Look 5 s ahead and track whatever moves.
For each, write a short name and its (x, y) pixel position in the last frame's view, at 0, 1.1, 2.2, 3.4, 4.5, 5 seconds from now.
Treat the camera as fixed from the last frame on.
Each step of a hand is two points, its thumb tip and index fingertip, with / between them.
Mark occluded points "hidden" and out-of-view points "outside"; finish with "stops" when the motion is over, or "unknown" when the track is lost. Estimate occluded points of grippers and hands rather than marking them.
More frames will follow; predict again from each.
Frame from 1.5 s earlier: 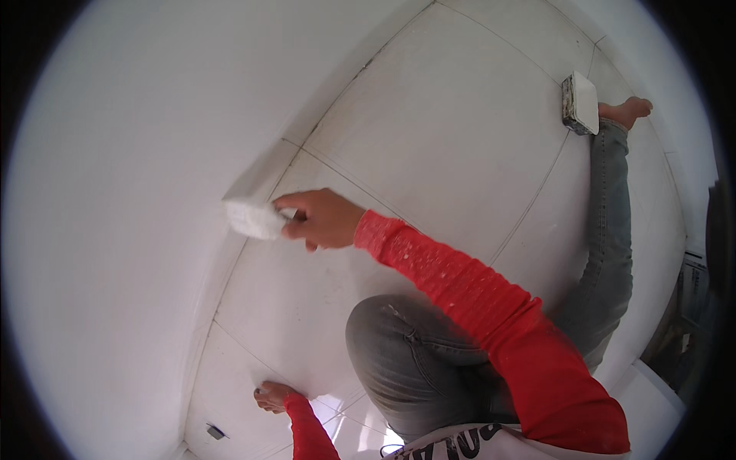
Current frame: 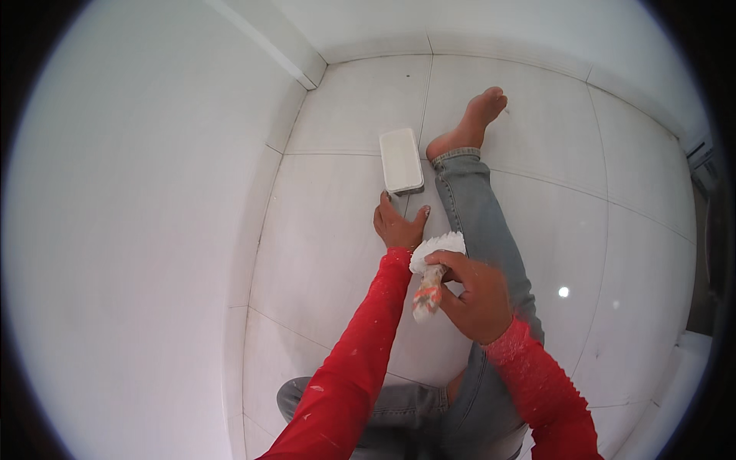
paintbrush with orange-marked handle: (435, 270) (305, 403) hidden hidden hidden hidden
small rectangular paint container: (401, 161) (271, 424) hidden hidden hidden hidden
left hand: (424, 209)/(383, 192) (323, 432)/(267, 425) outside unknown
right hand: (432, 285)/(434, 260) (294, 415)/(295, 365) unknown

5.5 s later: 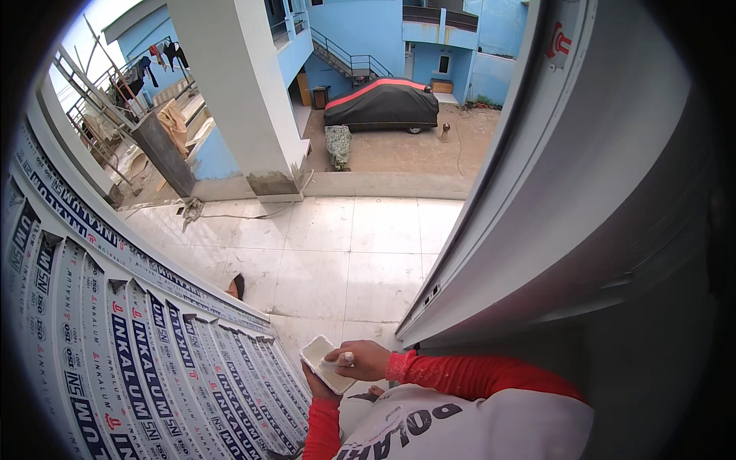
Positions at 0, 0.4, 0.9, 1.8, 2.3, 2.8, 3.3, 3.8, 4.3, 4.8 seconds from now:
paintbrush with orange-marked handle: (343, 362) (260, 247) (239, 196) (182, 169) (145, 170) (111, 192) (99, 189) (100, 175) (94, 177) (85, 183)
small rectangular paint container: (327, 365) (270, 281) (237, 212) (185, 182) (150, 189) (119, 208) (103, 199) (102, 185) (97, 184) (89, 194)
left hand: (301, 359)/(324, 346) (247, 269)/(263, 260) (223, 207)/(237, 205) (177, 179)/(186, 177) (140, 194)/(147, 189) (111, 214)/(117, 210) (100, 199)/(105, 196) (100, 180)/(105, 179) (95, 183)/(99, 181) (85, 197)/(88, 194)
right hand: (339, 370)/(332, 359) (261, 255)/(261, 252) (237, 200)/(235, 197) (182, 172)/(182, 171) (144, 171)/(144, 171) (110, 193)/(110, 195) (99, 190)/(100, 190) (99, 177)/(101, 177) (94, 179)/(95, 178) (84, 185)/(84, 185)

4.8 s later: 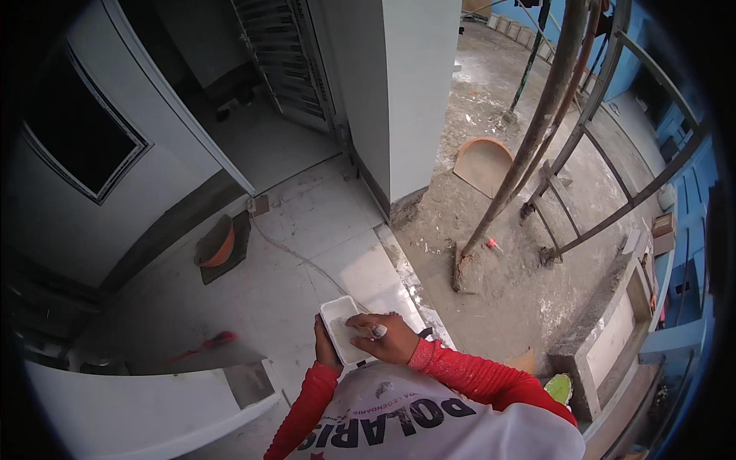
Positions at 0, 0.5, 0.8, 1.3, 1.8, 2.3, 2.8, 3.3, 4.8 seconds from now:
paintbrush with orange-marked handle: (368, 331) (233, 308) (190, 280) (146, 248) (111, 288) (93, 300) (78, 321) (71, 326) (74, 381)
small rectangular paint container: (346, 330) (252, 319) (209, 294) (165, 282) (129, 303) (103, 313) (87, 329) (73, 333) (76, 385)
left hand: (313, 320)/(338, 311) (228, 325)/(243, 304) (188, 301)/(203, 287) (150, 292)/(160, 281) (122, 316)/(126, 303) (98, 322)/(102, 312) (85, 338)/(86, 329) (72, 341)/(73, 333) (77, 394)/(77, 387)
right hand: (355, 345)/(349, 327) (230, 315)/(224, 307) (190, 290)/(186, 284) (144, 243)/(146, 242) (111, 289)/(111, 290) (93, 294)/(95, 295) (77, 318)/(79, 322) (95, 291)/(96, 289) (94, 375)/(95, 371)

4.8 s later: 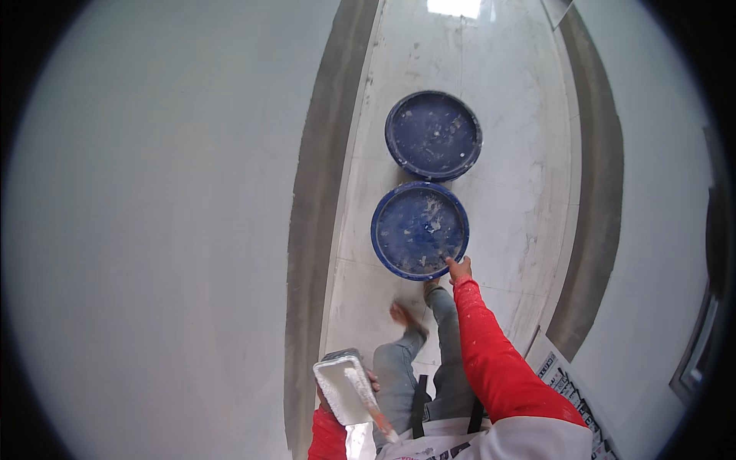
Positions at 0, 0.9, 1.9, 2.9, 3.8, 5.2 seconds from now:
paintbrush with orange-marked handle: (368, 402) (416, 359) (413, 238) hidden hidden (401, 235)
small rectangular paint container: (345, 388) (385, 349) (328, 264) (333, 237) (336, 245) (324, 237)
blue paint bucket lid: (420, 230) (426, 182) stops
left hand: (297, 384)/(345, 371) (353, 332)/(377, 327) (305, 260)/(326, 245) (324, 223)/(336, 212) (317, 229)/(329, 217) (309, 223)/(322, 211)
right hand: (427, 273)/(438, 272) (462, 185)/(468, 186) (414, 243)/(412, 244) (400, 256)/(398, 252) (418, 263)/(420, 261) (402, 242)/(400, 229)

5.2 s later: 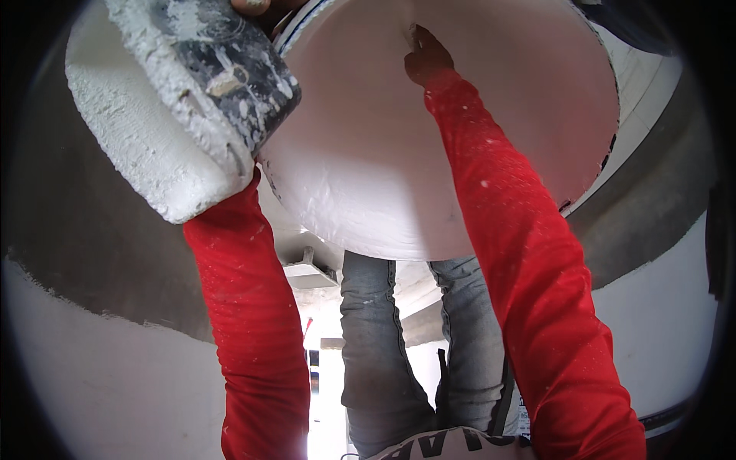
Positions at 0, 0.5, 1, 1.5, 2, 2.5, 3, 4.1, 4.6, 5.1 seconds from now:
paintbrush with orange-marked handle: (412, 38) (395, 62) (375, 92) (371, 74) hidden hidden hidden (622, 343) (602, 354) (578, 318)
small rectangular paint container: (175, 103) (188, 103) (199, 102) (183, 115) (420, 101) (443, 77) (454, 34) (450, 250) (487, 315) (481, 297)
left hand: (95, 102)/(156, 14) (118, 89)/(179, 9) (127, 72)/outside (138, 75)/outside (220, 13)/outside outside outside (256, 187)/(415, 100) (420, 261)/(481, 223) (427, 232)/(466, 210)
right hand: (413, 52)/(410, 24) (431, 90)/(417, 79) (371, 107)/(367, 95) (386, 86)/(383, 78) (424, 62)/(443, 59) (423, 97)/(420, 102) (458, 77)/(460, 74) (635, 359)/(652, 310) (610, 364)/(619, 323) (599, 320)/(594, 293)

